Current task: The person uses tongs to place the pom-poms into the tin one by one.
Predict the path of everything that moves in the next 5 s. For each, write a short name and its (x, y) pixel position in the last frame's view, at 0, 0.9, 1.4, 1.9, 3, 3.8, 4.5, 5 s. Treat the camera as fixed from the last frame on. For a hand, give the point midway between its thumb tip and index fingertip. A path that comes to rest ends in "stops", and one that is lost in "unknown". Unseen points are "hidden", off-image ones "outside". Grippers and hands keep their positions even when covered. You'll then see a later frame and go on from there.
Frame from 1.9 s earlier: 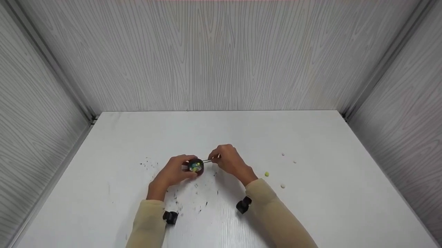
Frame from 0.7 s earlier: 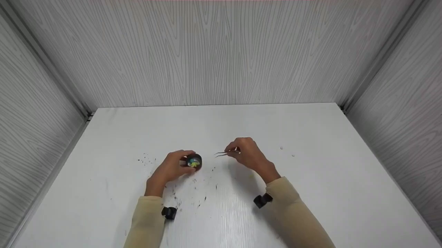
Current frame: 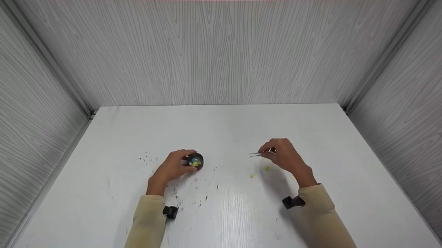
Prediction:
metal tweezers: (261, 154) (278, 159) (279, 162) (279, 162) (253, 153) (221, 153) (211, 155) (216, 153)
larger yellow-green pom-pom: (267, 168) (267, 168) (267, 168) (267, 168) (240, 157) (209, 158) (199, 159) hidden
right hand: (257, 151) (274, 157) (276, 160) (276, 160) (250, 149) (218, 149) (209, 151) (214, 150)

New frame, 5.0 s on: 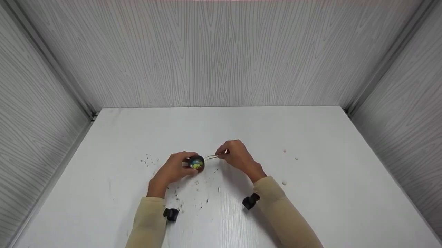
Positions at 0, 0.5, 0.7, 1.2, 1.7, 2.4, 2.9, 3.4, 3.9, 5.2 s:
metal tweezers: (218, 156) (235, 153) (242, 154) (265, 155) (285, 160) (293, 169) (294, 176) (294, 176) (295, 175) (286, 166)
cream pom-pom: (284, 183) (284, 183) (284, 183) (284, 183) (284, 183) (284, 183) (284, 183) (285, 182) (287, 181) (276, 172)
right hand: (215, 152) (232, 151) (238, 152) (259, 153) (280, 157) (289, 166) (291, 174) (292, 174) (292, 173) (281, 163)

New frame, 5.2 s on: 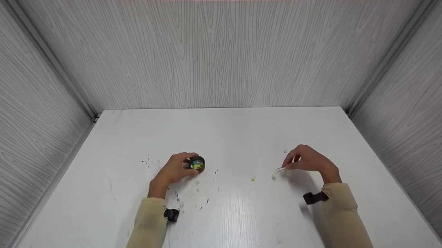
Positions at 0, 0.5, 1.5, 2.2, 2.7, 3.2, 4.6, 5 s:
metal tweezers: (286, 167) (262, 162) (214, 152) (210, 155) (218, 152) (240, 155) (262, 172) (262, 173)
cream pom-pom: (276, 172) (253, 166) (204, 157) (201, 159) (198, 162) (198, 162) hidden hidden
right hand: (281, 164) (258, 158) (210, 149) (207, 151) (214, 149) (236, 152) (259, 169) (259, 169)

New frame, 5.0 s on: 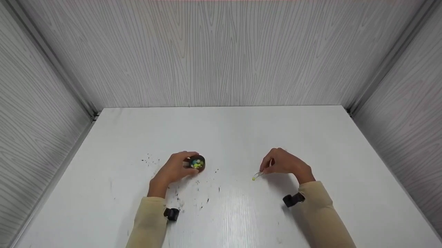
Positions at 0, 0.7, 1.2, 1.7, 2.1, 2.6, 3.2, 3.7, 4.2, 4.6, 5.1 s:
metal tweezers: (262, 172) (262, 172) (261, 171) (254, 167) (243, 162) (225, 159) (210, 156) (205, 157) (204, 157) (213, 158) (241, 153)
small yellow pom-pom: (253, 178) (254, 178) (252, 178) (245, 173) (234, 168) (216, 164) (201, 161) (197, 162) (197, 162) hidden hidden
right hand: (260, 169) (260, 168) (258, 166) (251, 163) (240, 159) (222, 155) (207, 152) (201, 153) (201, 153) (209, 153) (236, 150)

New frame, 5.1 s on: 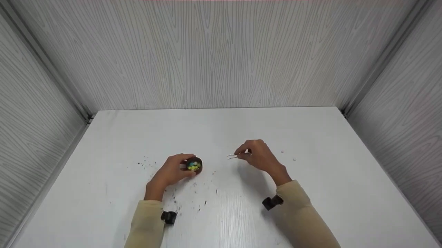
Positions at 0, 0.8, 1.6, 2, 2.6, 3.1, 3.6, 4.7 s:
metal tweezers: (238, 155) (262, 152) (289, 149) (292, 150) (292, 151) (292, 152) (293, 151) (280, 149)
small pale pink pom-pom: (282, 152) (282, 152) (282, 152) (282, 152) (282, 152) (283, 152) (283, 152) (270, 150)
right hand: (233, 152) (258, 150) (285, 146) (289, 146) (290, 147) (289, 148) (291, 148) (277, 147)

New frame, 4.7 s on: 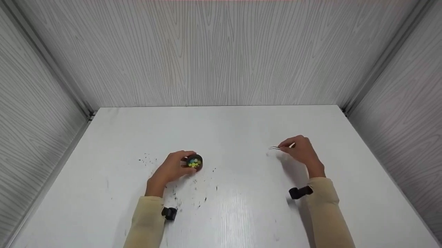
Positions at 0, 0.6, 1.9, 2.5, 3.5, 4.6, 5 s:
metal tweezers: (280, 147) (240, 152) (207, 156) (209, 154) (273, 148) (304, 152) (305, 155)
small pale pink pom-pom: (270, 148) (230, 154) (197, 160) hidden hidden hidden hidden
right hand: (277, 145) (237, 148) (203, 152) (207, 150) (269, 145) (300, 148) (302, 151)

